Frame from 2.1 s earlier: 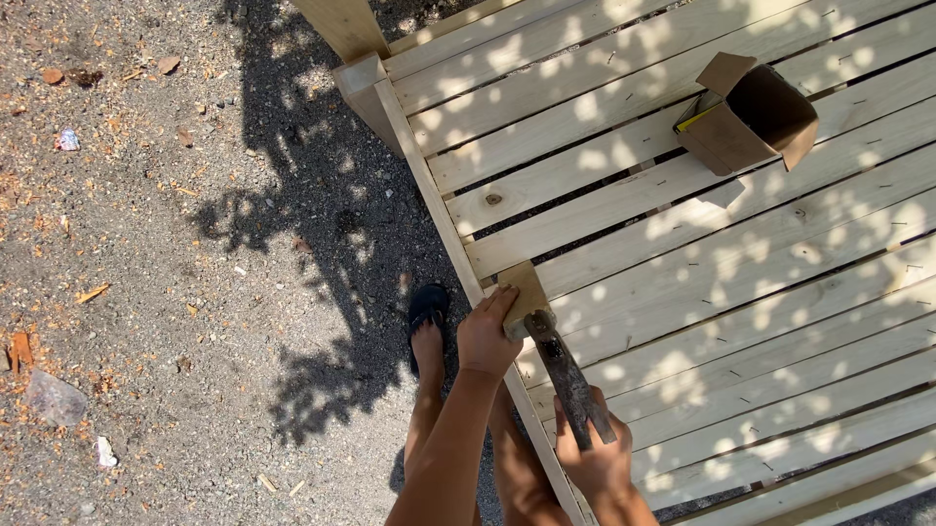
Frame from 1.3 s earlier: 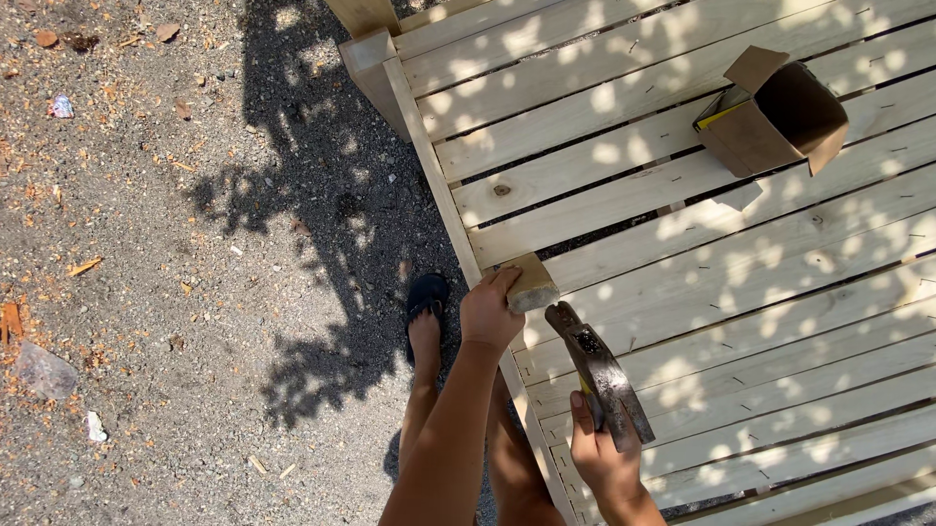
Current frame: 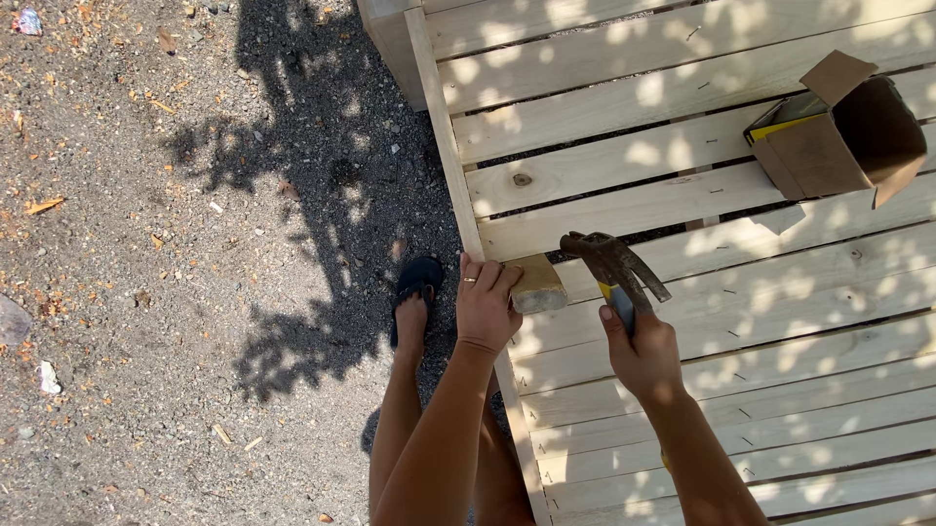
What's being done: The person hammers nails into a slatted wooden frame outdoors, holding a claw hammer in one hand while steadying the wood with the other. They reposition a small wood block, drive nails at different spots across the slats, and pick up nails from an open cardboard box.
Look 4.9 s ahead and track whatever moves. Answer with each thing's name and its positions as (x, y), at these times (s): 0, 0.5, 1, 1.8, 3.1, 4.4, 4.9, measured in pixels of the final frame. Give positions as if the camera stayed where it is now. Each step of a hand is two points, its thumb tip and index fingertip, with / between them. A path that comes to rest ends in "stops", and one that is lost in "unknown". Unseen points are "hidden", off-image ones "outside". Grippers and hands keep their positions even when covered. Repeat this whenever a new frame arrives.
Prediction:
claw hammer with yellow and grey handle: (622, 300) (670, 315) (682, 327) (682, 327) (682, 327) (615, 313) (594, 341)
small wood block: (537, 283) (536, 288) (517, 286) (509, 287) (516, 273) (622, 416) (622, 416)
pale wooden slat: (629, 210) (629, 210) (629, 210) (634, 207) (635, 196) (641, 194) (632, 195)
left hand: (511, 302)/(519, 272) (506, 301)/(518, 276) (477, 312)/(494, 282) (491, 246)/(525, 269) (486, 225)/(510, 238) stops
right hand: (605, 310)/(613, 320) (648, 315)/(680, 324) (496, 298)/(530, 285) (454, 306)/(493, 307) (477, 253)/(484, 285) (586, 315)/(630, 345) (559, 336)/(580, 357)

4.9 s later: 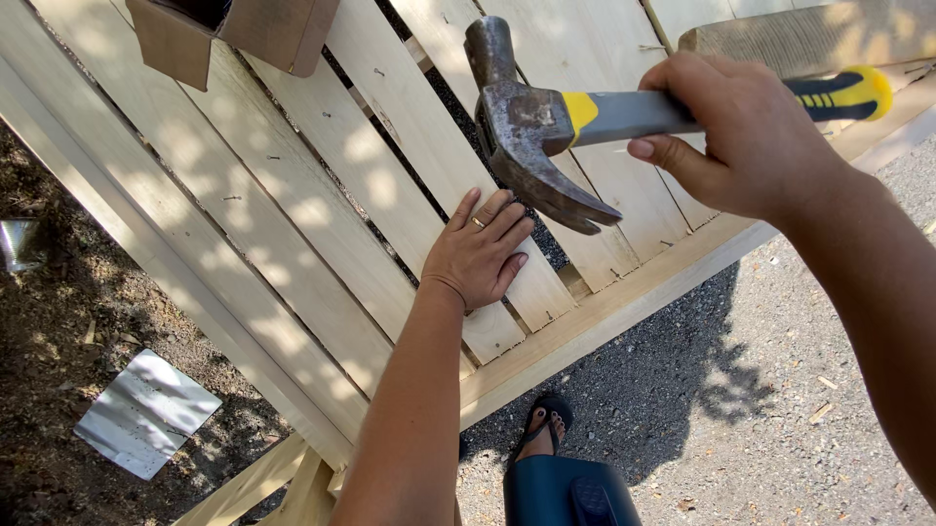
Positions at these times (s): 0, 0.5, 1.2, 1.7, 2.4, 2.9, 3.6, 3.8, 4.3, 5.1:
claw hammer with yellow and grey handle: (636, 117) (675, 289) (677, 277) (656, 262) (718, 230) (701, 236) (657, 219) (647, 228) (707, 178) (626, 152)
pale wooden slat: (427, 146) (445, 173) (446, 162) stops
left hand: (520, 256)/(526, 223) (525, 249)/(529, 214) (532, 236)/(534, 199) (533, 239)/(536, 202) (541, 248)/(546, 213) (551, 247)/(557, 213) (539, 239)/(546, 205) (539, 240)/(547, 207) (501, 218)/(483, 176) (472, 321)/(462, 334)
right hand: (637, 156)/(658, 111) (657, 310)/(685, 275) (662, 301)/(681, 249) (670, 287)/(693, 235) (731, 258)/(744, 212) (694, 293)/(694, 237) (659, 272)/(669, 217) (643, 273)/(662, 219) (728, 197)/(709, 163) (655, 164)/(639, 148)

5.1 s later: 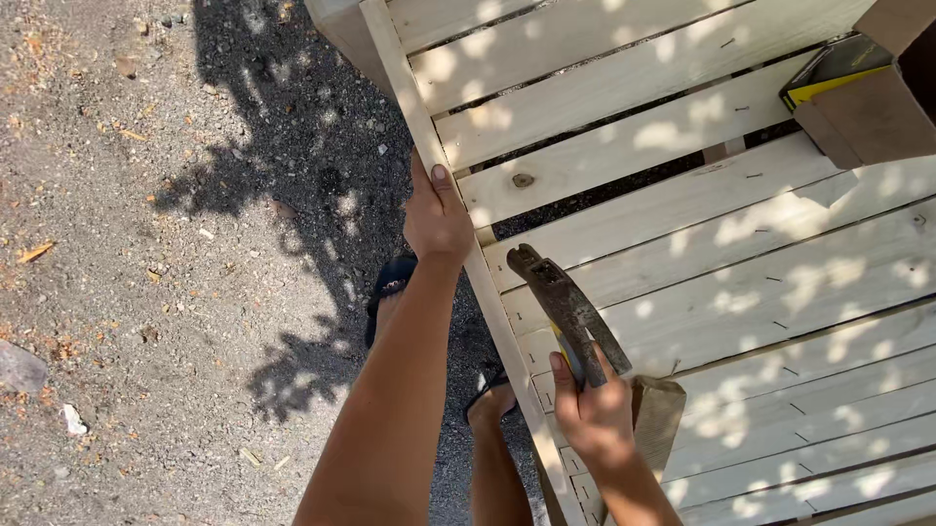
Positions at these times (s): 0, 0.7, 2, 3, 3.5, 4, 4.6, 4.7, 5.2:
claw hammer with yellow and grey handle: (578, 339) (651, 353) (685, 342) (709, 290) stops
pale wooden slat: (658, 209) (658, 209) (658, 209) (673, 195) (679, 187) (678, 182) (667, 182) (666, 182) (670, 171)
left hand: (439, 170)/(416, 152) (584, 260)/(581, 216) (596, 210)/(585, 152) (565, 164)/(549, 123) (562, 168)/(549, 132) (544, 185)/(519, 140) (546, 180)/(531, 132) (546, 180)/(532, 133) (542, 170)/(531, 127)
right hand: (556, 358)/(565, 347) (633, 358)/(639, 383) (668, 359)/(658, 379) (574, 145)/(573, 101) (569, 152)/(571, 114) (563, 143)/(563, 107) (551, 185)/(550, 138) (551, 184)/(549, 138) (555, 168)/(549, 137)

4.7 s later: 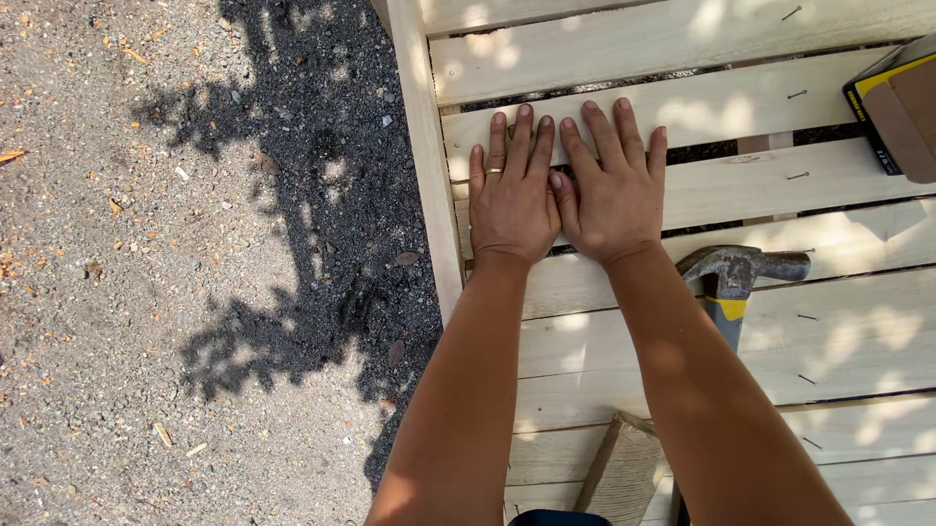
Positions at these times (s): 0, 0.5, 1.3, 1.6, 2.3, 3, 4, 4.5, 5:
small wood block: (624, 470) (624, 470) (624, 470) (624, 470) (597, 480) (743, 327) (751, 126) (687, 270) (667, 329)
pale wooden slat: (690, 193) (696, 184) (693, 185) (694, 195) (663, 218) (674, 227) (665, 226) (673, 224) (677, 222)
left hand: (554, 176)/(548, 120) (551, 162)/(548, 113) (556, 165)/(551, 111) (545, 172)/(548, 112) (528, 198)/(531, 142) (546, 213)/(547, 157) stops
right hand: (559, 178)/(566, 126) (566, 162)/(566, 124) (568, 166)/(568, 126) (562, 175)/(560, 130) (555, 469)/(641, 455) (687, 363)/(871, 396) (774, 103)/(768, 73) (767, 258)/(763, 239) (740, 381)/(714, 350)

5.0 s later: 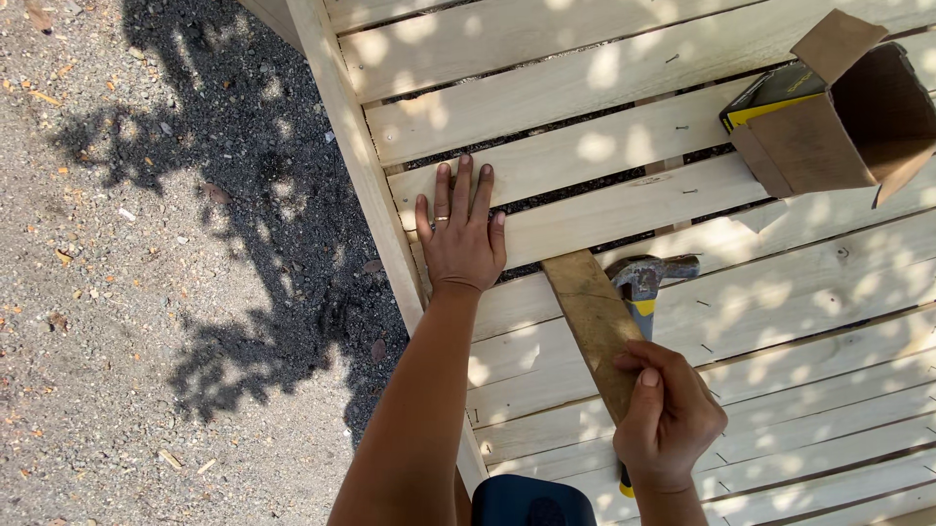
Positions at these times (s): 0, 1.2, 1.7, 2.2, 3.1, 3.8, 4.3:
claw hammer with yellow and grey handle: (641, 314) (641, 314) (641, 314) (641, 314) (641, 314) (646, 353) (544, 270)
small wood block: (597, 329) (569, 320) (567, 309) (577, 307) (743, 321) (747, 356) (747, 356)
left hand: (497, 214)/(485, 170) (517, 302)/(492, 261) (509, 234)/(492, 199) (524, 213)/(501, 158) (518, 209)/(498, 158) (542, 204)/(509, 147) (534, 210)/(534, 156)
right hand: (655, 359)/(636, 335) (608, 321)/(610, 313) (531, 327)/(607, 275) (556, 334)/(610, 262) (696, 392)/(762, 367) (623, 347)/(652, 347) (593, 270)/(612, 250)

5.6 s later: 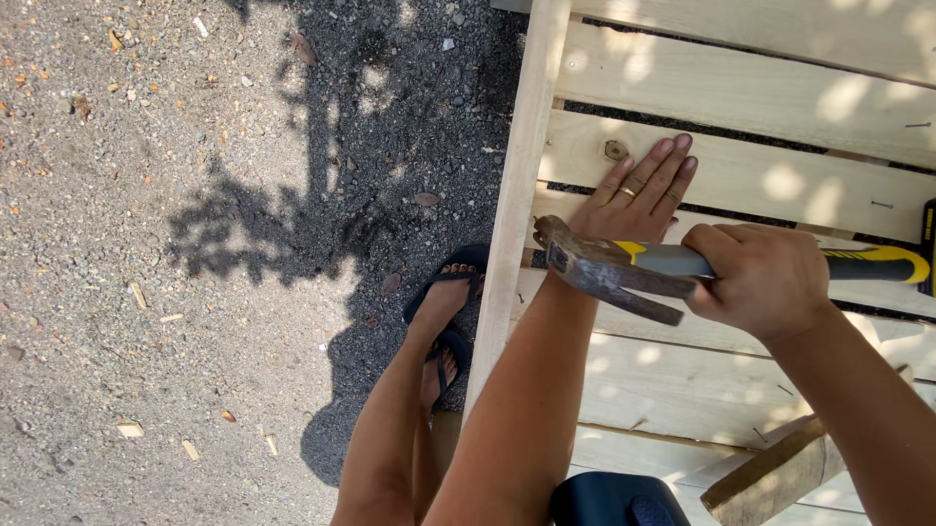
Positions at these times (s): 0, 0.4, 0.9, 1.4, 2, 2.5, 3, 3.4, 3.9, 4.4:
claw hammer with yellow and grey handle: (680, 263) (683, 251) (680, 247) (784, 196) (921, 267) outside (838, 323) (741, 358) (752, 385) (579, 357)
left hand: (678, 208)/(695, 151) (680, 211)/(694, 151) (677, 202)/(696, 146) (666, 225)/(677, 174) (669, 216)/(684, 159) (672, 207)/(694, 152) (672, 215)/(685, 157) (665, 216)/(678, 157) (519, 265)/(489, 213) (490, 258)/(469, 219)
right hand: (669, 267)/(697, 257) (669, 267)/(697, 250) (692, 263)/(715, 254) (740, 216)/(760, 221) outside outside/(899, 239) (780, 308)/(750, 331) (670, 336)/(667, 364) (641, 336)/(631, 353) (562, 326)/(574, 337)

